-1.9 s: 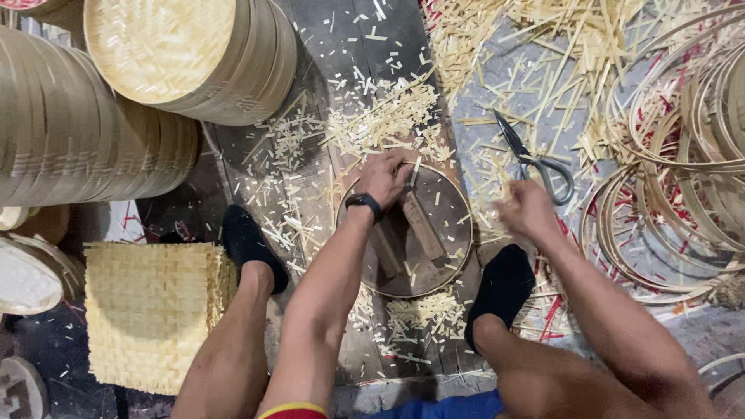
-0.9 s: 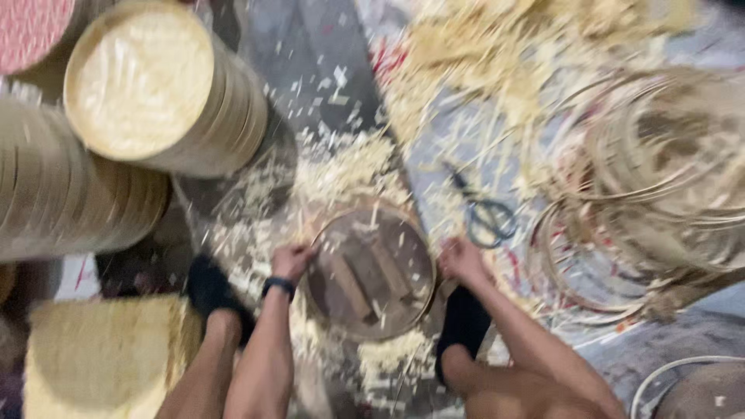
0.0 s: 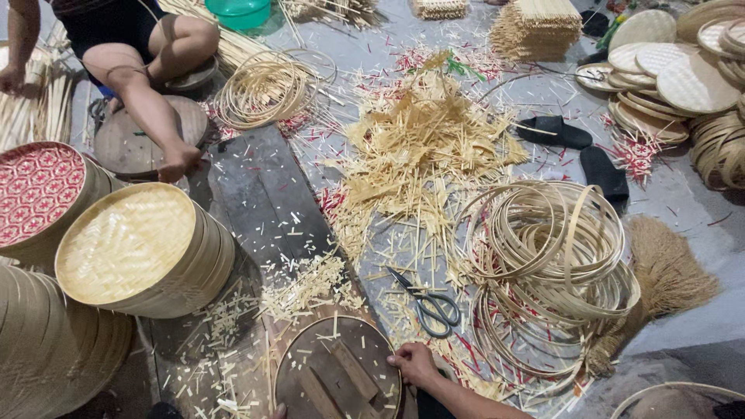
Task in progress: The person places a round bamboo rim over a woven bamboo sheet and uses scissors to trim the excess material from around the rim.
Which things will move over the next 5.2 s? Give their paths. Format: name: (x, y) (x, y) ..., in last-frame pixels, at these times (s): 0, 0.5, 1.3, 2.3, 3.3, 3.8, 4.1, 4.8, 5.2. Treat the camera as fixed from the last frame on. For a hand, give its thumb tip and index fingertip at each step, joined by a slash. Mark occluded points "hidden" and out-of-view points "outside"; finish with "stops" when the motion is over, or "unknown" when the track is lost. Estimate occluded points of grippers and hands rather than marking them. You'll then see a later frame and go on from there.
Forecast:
round dark wooden mold with two cleats: (338, 375) (332, 362) (333, 358) (408, 366) (352, 360) (326, 358) stops
round woven bamboo tray: (338, 375) (332, 363) (333, 361) (278, 318) (314, 346) (285, 279) (125, 242) (109, 248) (107, 280)
left hand: (296, 378)/(289, 388) (307, 387)/(300, 393) (299, 390)/(288, 392) (216, 341)/(222, 340) (392, 337)/(366, 321) (276, 356)/(282, 340) (162, 287)/(178, 280) (154, 298)/(162, 276) outside
right hand: (388, 359)/(394, 361) (387, 351)/(392, 353) (353, 342)/(363, 325) (420, 339)/(401, 351) (399, 386)/(405, 385) (396, 384)/(401, 384) (395, 382)/(405, 388) (392, 378)/(404, 385) (394, 374)/(406, 381)

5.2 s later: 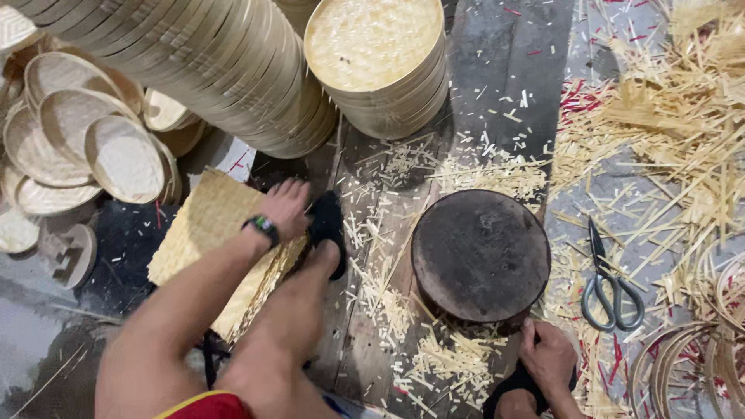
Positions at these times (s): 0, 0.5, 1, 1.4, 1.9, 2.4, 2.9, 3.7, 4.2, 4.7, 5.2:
woven bamboo sheet: (221, 247) (221, 247) (219, 251) (216, 251) (211, 241) (465, 234) (475, 267) (520, 285) (476, 261) (463, 267) (474, 268)
left hand: (309, 218)/(306, 181) (268, 286)/(235, 262) (263, 290)/(238, 268) (255, 286)/(241, 273) (253, 247)/(254, 251) (408, 310)/(426, 287) (409, 249)/(391, 239) (493, 330)/(493, 327) (407, 258)/(402, 250) (403, 260)/(386, 244) (416, 255)/(382, 227)
right hand: (528, 321)/(534, 334) (525, 322)/(531, 335) (524, 324)/(530, 334) (524, 326)/(530, 333) (526, 323)/(532, 331) (559, 309)/(539, 312) (535, 304)/(538, 303) (475, 312)/(485, 285) (468, 301)/(477, 267) (707, 347)/(733, 340) outside

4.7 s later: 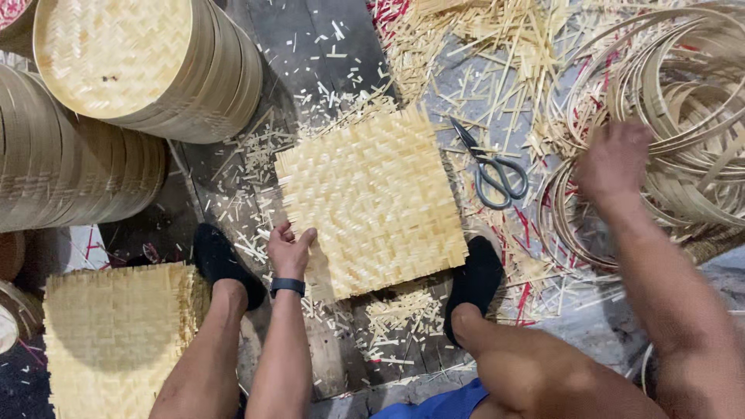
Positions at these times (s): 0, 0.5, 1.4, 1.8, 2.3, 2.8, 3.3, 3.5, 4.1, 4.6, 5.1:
round bamboo rim: (652, 79) (662, 58) (363, 112) (348, 132) (370, 176) (365, 174) (358, 173) (361, 189) (370, 200) stops
left hand: (313, 231)/(290, 224) (314, 224)/(266, 217) (244, 178)/(284, 188) (209, 172)/(208, 155) (237, 177)/(250, 203) (248, 196)/(262, 213) (254, 206)/(268, 201) (290, 212)/(281, 202) (306, 228)/(299, 221) (307, 227)/(299, 218) (310, 230)/(303, 223)
right hand: (581, 157)/(596, 139) (635, 129)/(639, 125) (445, 87)/(443, 48) (483, 53)/(446, 108) (477, 93)/(494, 136) (476, 109)/(469, 153) (447, 136)/(443, 140) (429, 168)/(431, 156) (430, 180)/(434, 169) stops

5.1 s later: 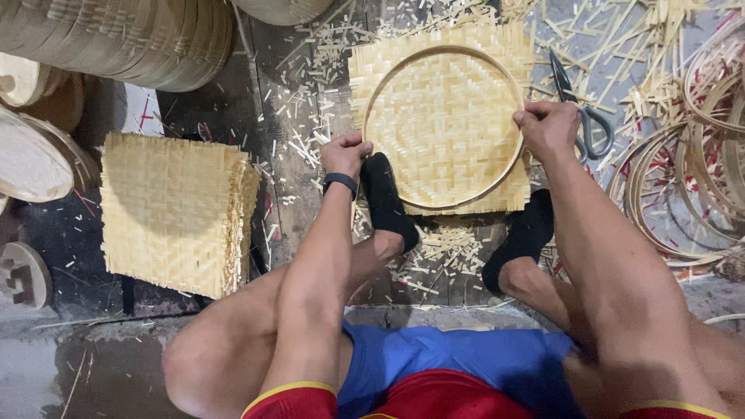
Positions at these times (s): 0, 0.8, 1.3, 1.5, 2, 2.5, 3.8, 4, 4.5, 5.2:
woven bamboo sheet: (442, 122) (442, 122) (452, 107) (454, 102) (454, 114) (444, 125) (445, 133) (446, 138) (440, 110) (433, 127)
round bamboo rim: (442, 127) (446, 130) (446, 134) (447, 129) (447, 135) (438, 139) (444, 137) (445, 140) (440, 110) (433, 127)
left hand: (369, 145)/(363, 137) (382, 107)/(372, 93) (428, 52)/(429, 56) (431, 45)/(429, 50) (437, 44)/(425, 69) (427, 48)/(416, 67) (368, 86)/(369, 110) (367, 82)/(369, 105) (357, 103)/(350, 110) (359, 110)/(362, 118)
right hand: (520, 114)/(527, 106) (459, 164)/(474, 118) (436, 199)/(418, 163) (433, 163)/(431, 134) (471, 41)/(470, 43) (491, 49)/(489, 80) (386, 58)/(421, 75) (420, 37)/(429, 39) (708, 85)/(725, 91) (502, 117)/(511, 120)

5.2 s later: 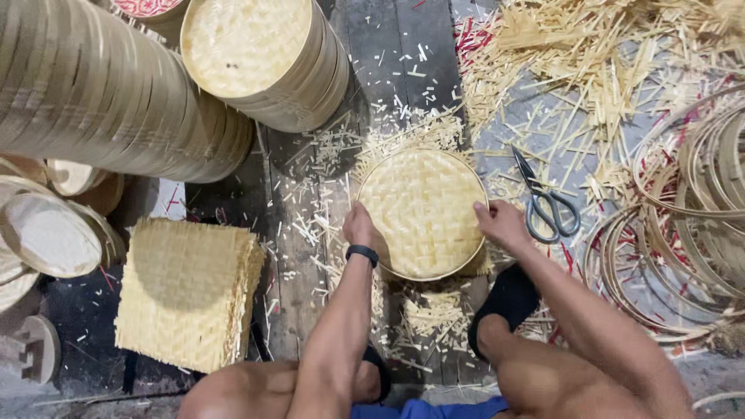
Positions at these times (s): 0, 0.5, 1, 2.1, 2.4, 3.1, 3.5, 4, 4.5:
round dark wooden mold with two cleats: hidden (439, 207) (439, 225) (427, 222) (428, 223) (430, 227) (431, 227) (429, 232) (427, 234)
woven bamboo sheet: (421, 214) (437, 205) (438, 227) (427, 223) (428, 224) (429, 228) (430, 228) (428, 234) (426, 236)
round bamboo rim: (421, 214) (438, 212) (438, 228) (427, 224) (428, 225) (429, 229) (429, 230) (428, 235) (426, 236)
dark metal scissors: (540, 196) (540, 196) (546, 196) (532, 217) (517, 235) (487, 207) (482, 208) stops
left hand: (355, 201)/(359, 207) (343, 194)/(363, 196) (447, 207)/(399, 200) (452, 234)/(410, 181) (454, 234)/(411, 182) (456, 241)/(413, 188) (452, 250)/(419, 189) (441, 266)/(431, 196) (460, 245)/(410, 200)
right hand: (479, 207)/(489, 208) (530, 182)/(504, 187) (539, 223)/(559, 212) (519, 231)/(528, 235) (513, 247)/(533, 240) (505, 218)/(522, 216) (498, 214)/(513, 204) (492, 218)/(512, 209) (498, 220)/(509, 200)

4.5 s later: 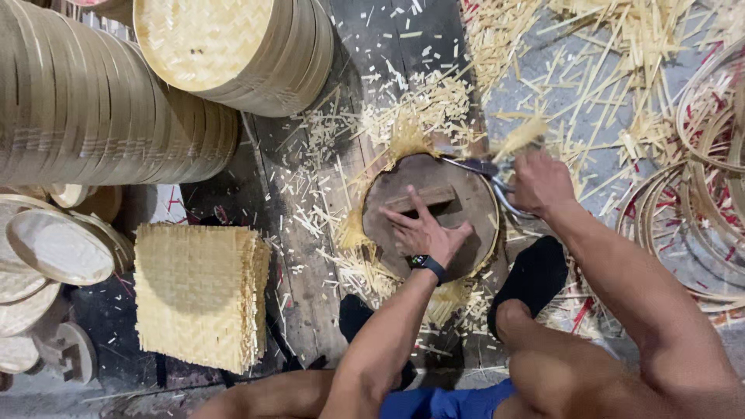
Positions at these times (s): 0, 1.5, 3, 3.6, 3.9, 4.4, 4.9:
dark metal scissors: (491, 173) (501, 177) (502, 180) (508, 185) (495, 178) (500, 175) (494, 178)
left hand: (468, 226)/(407, 182) (438, 254)/(442, 191) (437, 253)/(445, 204) (433, 255)/(455, 220) (429, 256)/(455, 228) (431, 253)/(452, 241) (428, 264)/(450, 246)
right hand: (514, 190)/(527, 164) (512, 188)/(535, 188) (522, 191)/(532, 181) (517, 203)/(538, 185) (508, 188)/(532, 194) (519, 183)/(533, 180) (516, 186)/(533, 185)

